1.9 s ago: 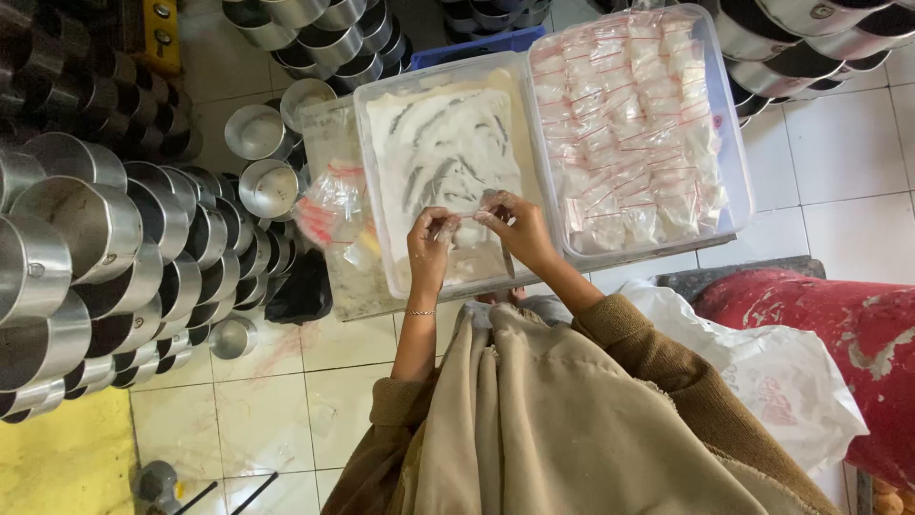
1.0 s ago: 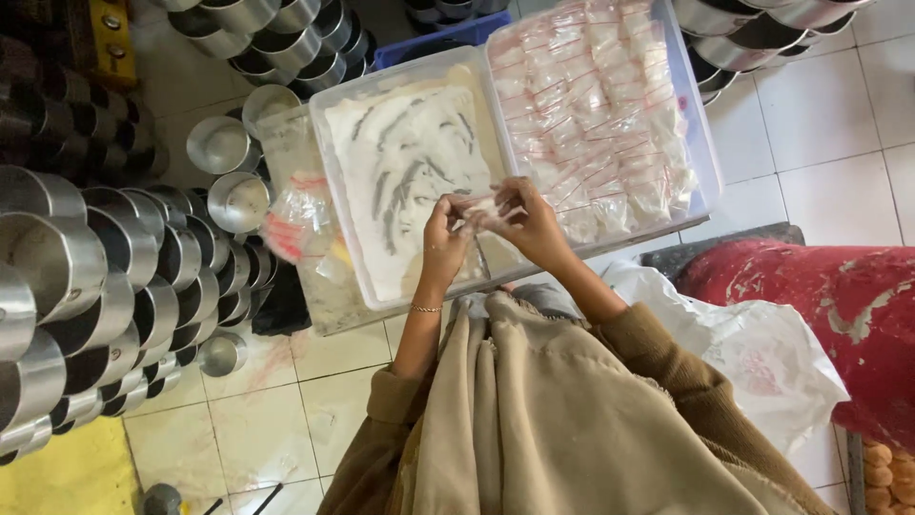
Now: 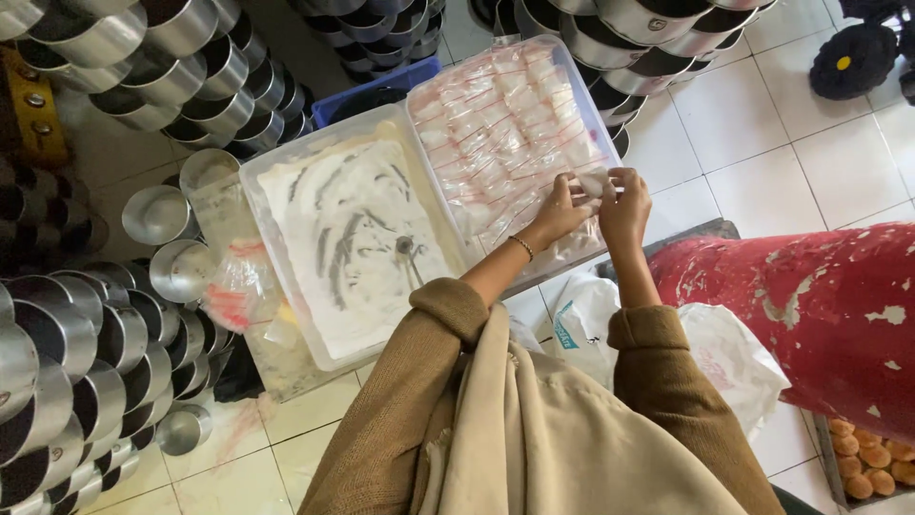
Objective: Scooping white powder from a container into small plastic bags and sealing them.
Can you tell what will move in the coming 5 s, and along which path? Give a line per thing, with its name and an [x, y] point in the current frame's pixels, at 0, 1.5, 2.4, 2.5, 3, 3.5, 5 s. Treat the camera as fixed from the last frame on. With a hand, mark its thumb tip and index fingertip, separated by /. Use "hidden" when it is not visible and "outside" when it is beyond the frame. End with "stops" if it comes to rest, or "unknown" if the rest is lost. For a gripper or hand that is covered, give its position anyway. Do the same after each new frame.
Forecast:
small clear zip bag: hidden [248, 318] [246, 340] [246, 341] [253, 330] [347, 298] [355, 302]
left hand: [599, 204]/[573, 175] [252, 305]/[252, 312] [259, 338]/[230, 329] [258, 340]/[234, 334] [254, 320]/[253, 323] [357, 293]/[337, 283] [360, 296]/[359, 292]
right hand: [610, 181]/[612, 173] [272, 304]/[269, 301] [275, 301]/[270, 301] [278, 300]/[277, 302] [256, 319]/[260, 309] [349, 282]/[366, 279] [357, 297]/[358, 287]

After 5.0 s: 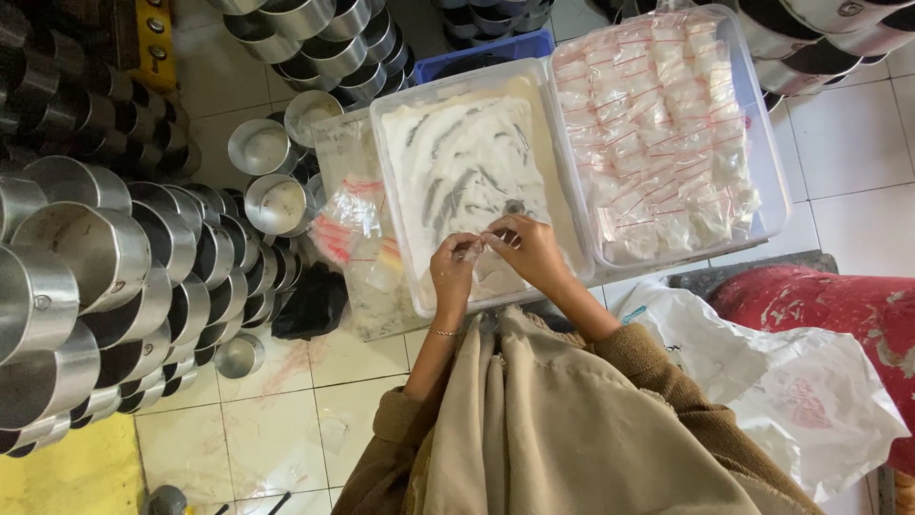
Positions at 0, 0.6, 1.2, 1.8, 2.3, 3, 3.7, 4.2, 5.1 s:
right hand: [489, 238]/[489, 229] [489, 237]/[489, 227] [495, 247]/[498, 236] [497, 250]/[497, 238] [497, 252]/[504, 241] [494, 260]/[498, 245] [493, 255]/[497, 245] [491, 252]/[496, 240] [497, 251]/[503, 237]

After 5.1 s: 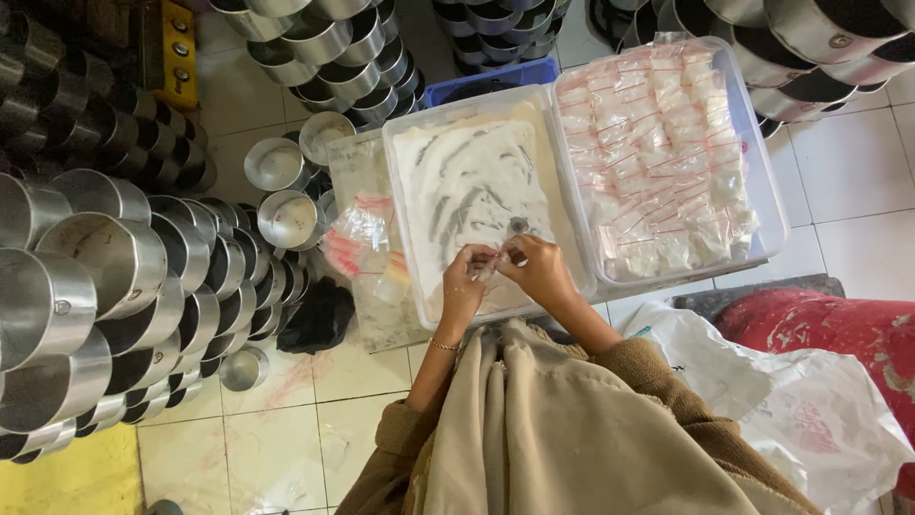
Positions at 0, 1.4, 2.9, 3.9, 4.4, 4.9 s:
small clear zip bag: [489, 265] [489, 268] [475, 269] [463, 267] [453, 268] [445, 263]
metal spoon: [520, 229] [520, 229] [521, 256] [551, 202] [562, 199] [539, 252]
left hand: [496, 261]/[492, 253] [492, 260]/[491, 261] [483, 264]/[476, 263] [466, 261]/[465, 253] [459, 265]/[455, 259] [452, 260]/[445, 253]
right hand: [500, 263]/[506, 248] [499, 267]/[504, 257] [538, 288]/[548, 277] [574, 193]/[564, 189] [572, 189]/[566, 188] [544, 232]/[539, 243]

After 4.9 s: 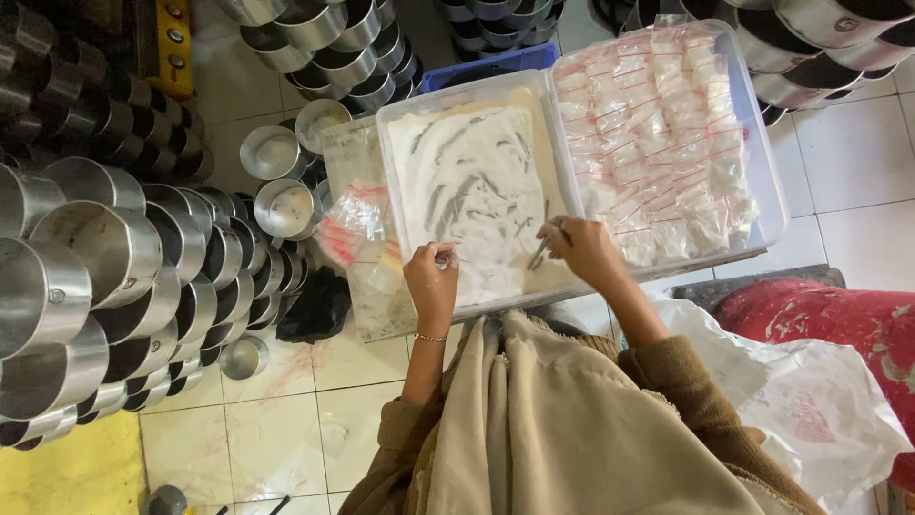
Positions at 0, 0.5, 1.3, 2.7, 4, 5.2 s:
small clear zip bag: [448, 257] [436, 258] [435, 255] [451, 251] [467, 249] [429, 251]
metal spoon: [543, 248] [526, 249] [527, 237] [480, 265] [483, 247] [515, 249]
left hand: [454, 255]/[448, 247] [439, 248]/[437, 242] [442, 246]/[437, 246] [458, 243]/[453, 240] [475, 244]/[471, 242] [433, 243]/[428, 242]
right hand: [548, 227]/[543, 238] [551, 228]/[539, 238] [570, 212]/[554, 222] [502, 277]/[496, 267] [499, 261]/[491, 251] [552, 232]/[541, 236]

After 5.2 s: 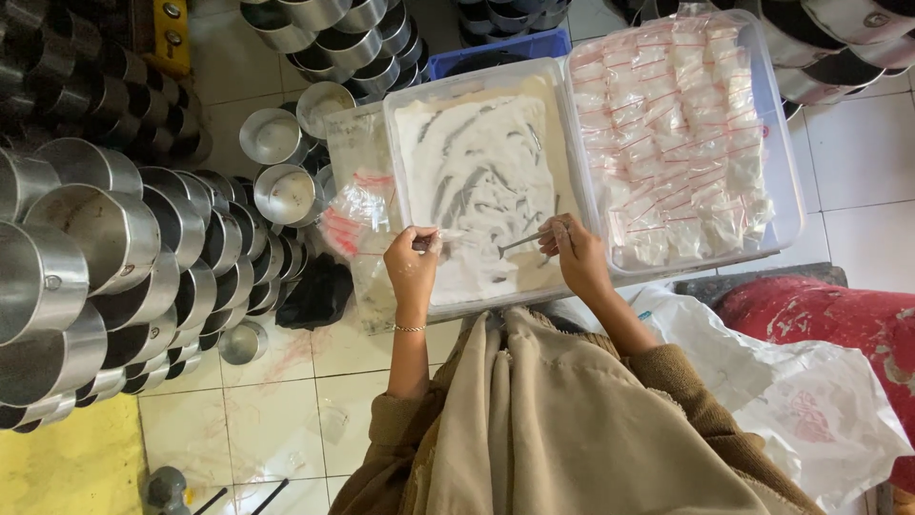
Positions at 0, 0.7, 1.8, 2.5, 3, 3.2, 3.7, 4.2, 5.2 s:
small clear zip bag: [433, 242] [432, 241] [443, 240] [453, 238] [449, 237] [454, 238] [450, 237] [488, 236] [492, 244]
metal spoon: [520, 242] [533, 235] [536, 225] [520, 221] [489, 235] [487, 245] [530, 245] [536, 259] [536, 259]
left hand: [437, 234]/[432, 232] [437, 233]/[432, 232] [453, 235]/[447, 231] [460, 233]/[455, 230] [459, 231]/[453, 231] [461, 230]/[455, 230] [459, 229]/[451, 230] [480, 232]/[475, 231] [487, 241]/[484, 236]
right hand: [559, 225]/[547, 229] [586, 215]/[568, 221] [597, 203]/[578, 210] [580, 201]/[561, 206] [528, 235]/[522, 234] [512, 265]/[501, 258] [545, 282]/[527, 271] [504, 250]/[509, 223] [510, 241]/[515, 231]

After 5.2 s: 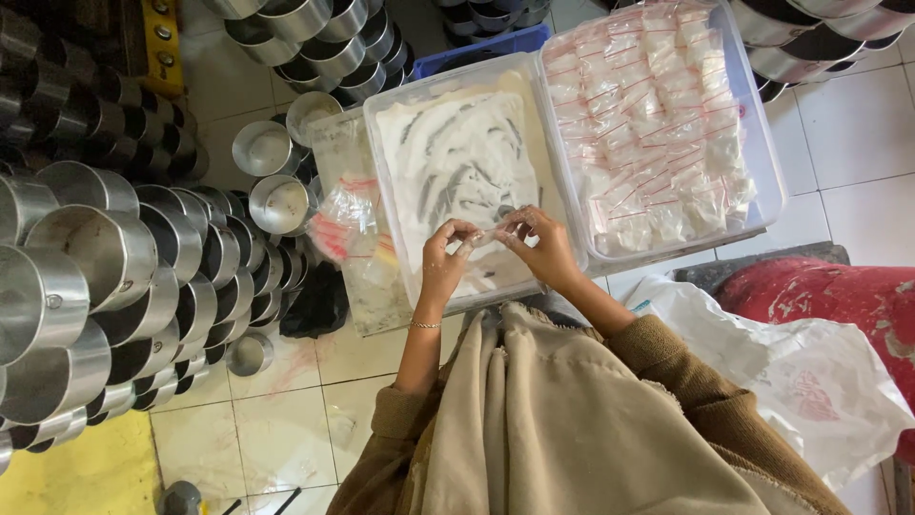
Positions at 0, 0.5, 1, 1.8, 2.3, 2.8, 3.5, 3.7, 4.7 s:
small clear zip bag: [483, 239] [493, 234] [509, 228] [717, 184] [727, 186] hidden hidden hidden hidden
left hand: [479, 236]/[475, 232] [490, 239]/[484, 229] [501, 231]/[495, 223] [703, 202]/[699, 166] [696, 209]/[711, 211] [565, 190]/[566, 186] [363, 270]/[351, 262] [370, 278]/[343, 266] [368, 266]/[367, 257]
right hand: [500, 235]/[506, 225] [505, 223]/[507, 220] [511, 236]/[523, 231] [732, 181]/[730, 169] [733, 178]/[738, 160] [589, 150]/[589, 132] [368, 245]/[360, 244] [370, 257]/[354, 248] [372, 253]/[362, 233]

